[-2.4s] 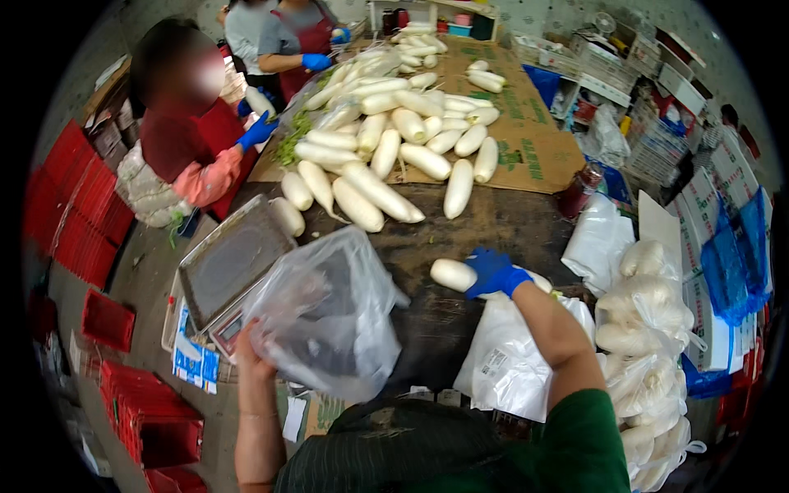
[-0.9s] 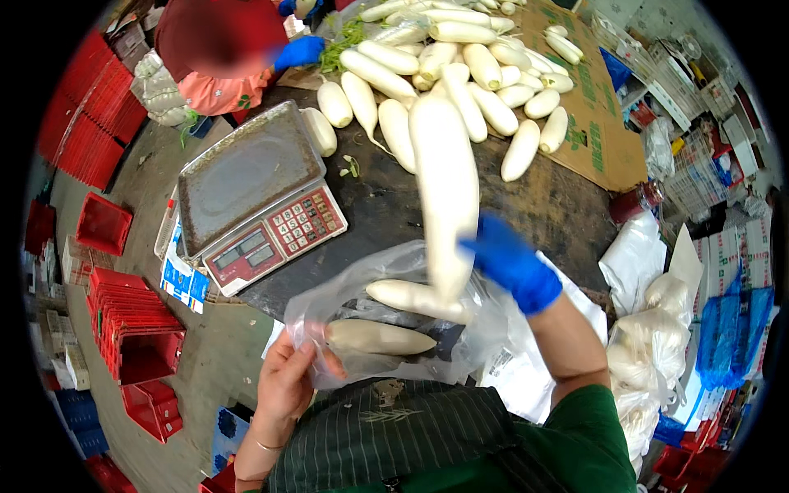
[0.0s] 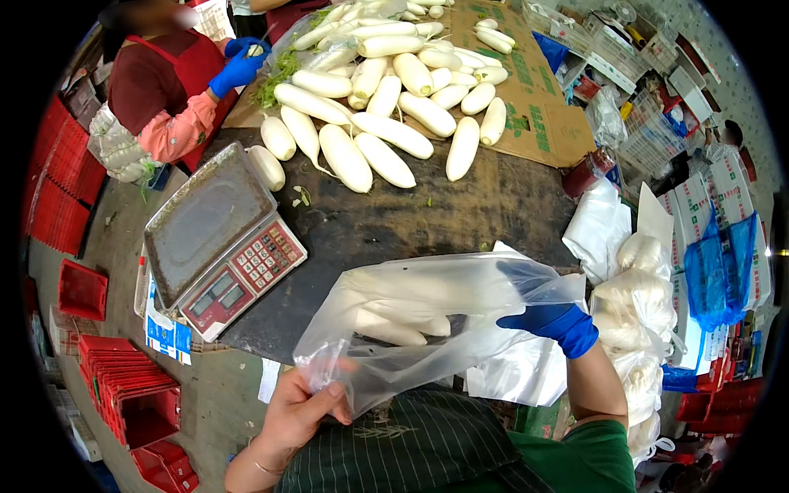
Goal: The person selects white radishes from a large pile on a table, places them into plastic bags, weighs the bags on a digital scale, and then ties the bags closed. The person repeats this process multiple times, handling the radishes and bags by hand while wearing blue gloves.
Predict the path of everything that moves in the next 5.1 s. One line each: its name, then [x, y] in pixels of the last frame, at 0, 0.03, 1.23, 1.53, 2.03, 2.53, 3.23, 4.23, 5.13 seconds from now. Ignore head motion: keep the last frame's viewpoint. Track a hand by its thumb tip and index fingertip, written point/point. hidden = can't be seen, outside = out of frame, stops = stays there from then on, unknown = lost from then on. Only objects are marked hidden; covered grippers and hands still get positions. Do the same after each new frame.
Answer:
clear plastic bag: [425, 323] [427, 323] [369, 290] [369, 290] [369, 290] [369, 290] [369, 290] [369, 290] [285, 333]
white radish with green stem: [419, 291] [419, 291] [376, 330] [320, 320] [332, 315] [356, 302] [303, 296] [310, 328] [352, 317]
left hand: [338, 386]/[347, 357] [340, 382]/[350, 354] [308, 311]/[312, 274] [297, 304]/[297, 289] [306, 280]/[318, 282] [367, 273]/[361, 262] [248, 266]/[270, 266] [260, 288]/[282, 284] [283, 331]/[301, 314]
right hand: [500, 321]/[503, 269] [499, 319]/[501, 269] [435, 368]/[399, 340] [387, 371]/[378, 347] [374, 381]/[367, 366] [370, 376]/[364, 364] [363, 297]/[366, 306] [289, 205]/[293, 119] [417, 285]/[402, 264]

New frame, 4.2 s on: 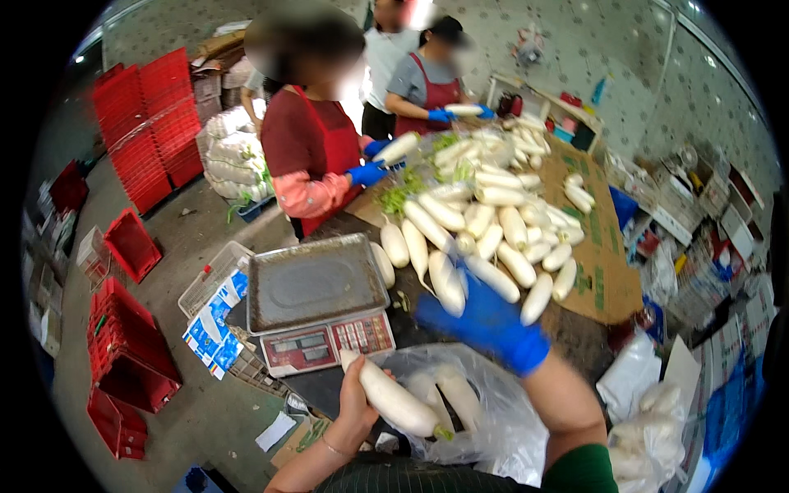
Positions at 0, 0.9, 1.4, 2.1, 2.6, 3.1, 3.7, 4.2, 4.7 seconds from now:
clear plastic bag: [462, 407] [439, 393] [436, 383] [457, 401] [479, 403] [480, 391] [465, 388] [486, 379] [474, 387]
white radish with green stem: [394, 399] [442, 401] [455, 437] [455, 437] hidden hidden hidden hidden hidden
thick white radish: [446, 282] [446, 282] [446, 282] [535, 366] [427, 424] stops
white radish: [487, 294] [487, 294] [483, 279] [503, 317] [499, 331] [483, 427] [462, 373] hidden hidden
white radish: [492, 277] [492, 277] [492, 277] [492, 277] [492, 277] [492, 277] [492, 277] [504, 292] [570, 330]
left hand: [368, 354]/[384, 359] [396, 391]/[411, 385] [375, 386]/[392, 381] [401, 388]/[415, 361] [408, 395]/[434, 380] [411, 389]/[431, 365] [384, 384]/[410, 367] [400, 382]/[415, 374] [415, 384]/[427, 370]
right hand: [449, 311]/[468, 255] [497, 392]/[489, 376] [459, 306]/[480, 278] [553, 411]/[559, 379] [492, 335]/[517, 324] [459, 432]/[453, 390] [427, 421]/[423, 414] [509, 299]/[513, 275] [528, 347]/[520, 311]

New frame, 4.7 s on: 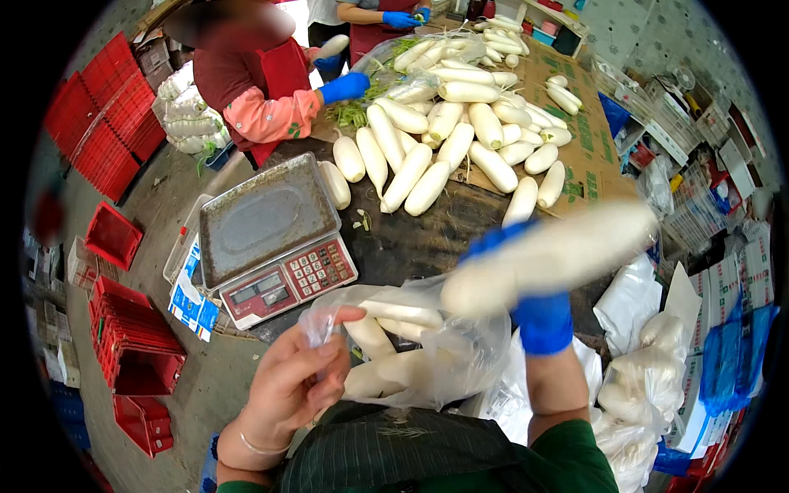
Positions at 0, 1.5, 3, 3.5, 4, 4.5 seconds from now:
clear plastic bag: [407, 345] [221, 215] [236, 201] [187, 182] [230, 169] [253, 168]
thick white radish: [385, 375] [385, 375] [385, 375] [259, 233] [418, 244] [464, 247]
white radish: [549, 256] [185, 199] [185, 199] hidden hidden hidden
left hand: [331, 341]/[358, 315] [148, 226]/[161, 217] [179, 183]/[184, 200] [145, 206]/[161, 193] [123, 236]/[139, 217] [129, 225]/[146, 211]
right hand: [494, 274]/[482, 225] [318, 197]/[318, 168] [208, 231]/[189, 200] [254, 241]/[232, 214] [449, 201]/[428, 197] [476, 218]/[492, 212]

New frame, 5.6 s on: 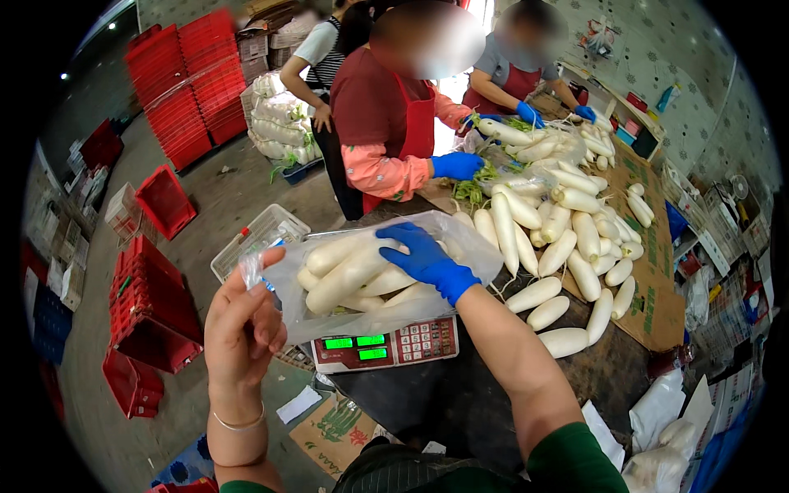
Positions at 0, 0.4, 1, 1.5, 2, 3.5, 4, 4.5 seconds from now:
clear plastic bag: [376, 274] [366, 278] [363, 273] [339, 280] [380, 253] [367, 276] [370, 272] [371, 271]
white radish: [355, 274] [334, 279] [334, 279] [334, 279] [342, 264] [567, 304] stops
white radish: [534, 295] [534, 295] [534, 295] [534, 295] [534, 295] [436, 251] [513, 285] [528, 307]
left hand: [258, 283]/[276, 250] [275, 262]/[285, 242] [299, 252]/[295, 251] [246, 250]/[236, 235] [270, 249]/[277, 250] [277, 251]/[281, 246] [253, 269]/[257, 264] [255, 250]/[250, 238]
right hand: [382, 257]/[380, 234] [409, 264]/[412, 246] [491, 273]/[488, 232] [436, 291]/[429, 250] [341, 283]/[332, 250] [470, 237]/[480, 214] [540, 271]/[531, 278] [589, 287]/[608, 283]

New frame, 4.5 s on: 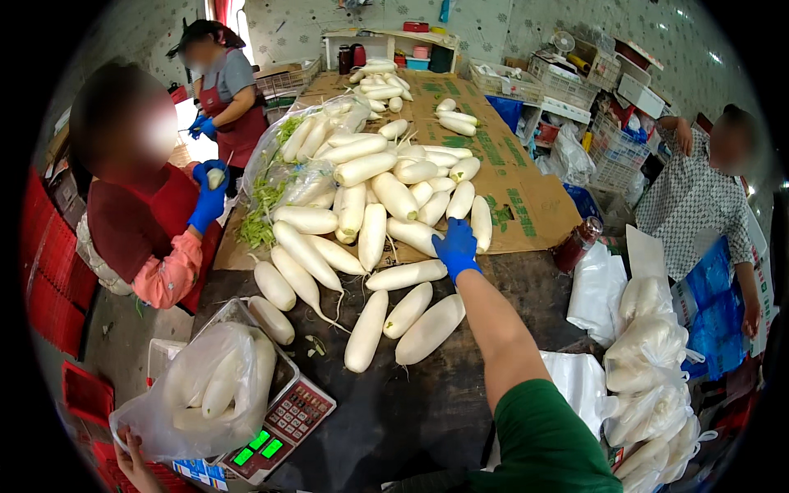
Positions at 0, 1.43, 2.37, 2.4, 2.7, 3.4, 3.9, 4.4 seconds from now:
clear plastic bag: [203, 392] [183, 414] [192, 410] [194, 414] [209, 373] [437, 473] outside outside
white radish: [459, 250] [181, 393] [167, 416] [167, 416] hidden hidden hidden hidden
left hand: [128, 434]/[121, 423] [130, 444]/[124, 421] [122, 428]/[100, 435] [131, 429]/[113, 431] [99, 412]/[108, 402] [264, 484]/[260, 469] outside/[477, 470] outside/[487, 483]
right hand: [437, 240]/[457, 222] [204, 382]/[180, 363] [181, 364]/[152, 306] [200, 342]/[176, 293] [227, 302]/[219, 284] [459, 384]/[435, 377] outside/[479, 479] [498, 461]/[492, 429]

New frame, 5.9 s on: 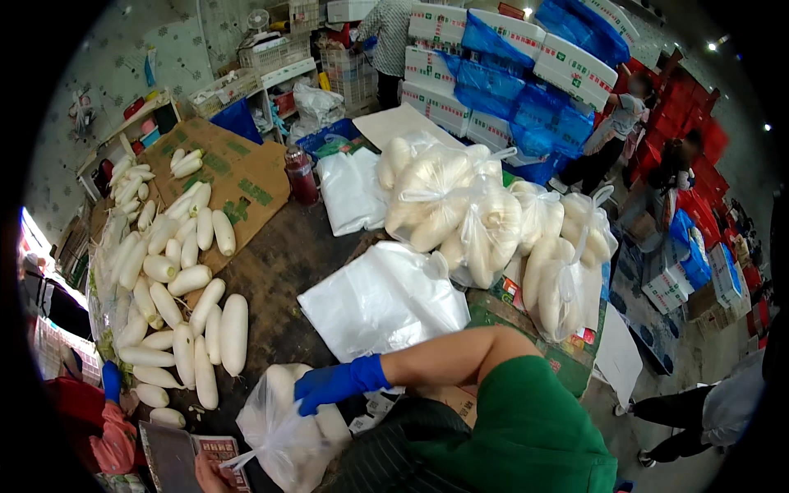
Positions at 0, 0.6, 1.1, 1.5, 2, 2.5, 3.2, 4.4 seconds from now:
clear plastic bag: [290, 429] [300, 393] [323, 415] [468, 283] [558, 226] [546, 228] stops
clear plastic bag: hidden hidden hidden hidden [384, 314] [383, 310] [293, 373] [254, 444]
left hand: [209, 452]/[214, 452] [247, 445]/[249, 423] [209, 429]/[212, 431] [243, 414]/[235, 398] [301, 408]/[300, 402] [319, 395]/[319, 391] [238, 417]/[248, 408] [275, 476]/[232, 481]
right hand: [310, 414]/[306, 412] [283, 436]/[279, 437] [277, 450]/[266, 429] [526, 217]/[513, 228] [563, 213]/[572, 208] [383, 326]/[383, 323] [368, 313]/[364, 320] [250, 404]/[252, 402]

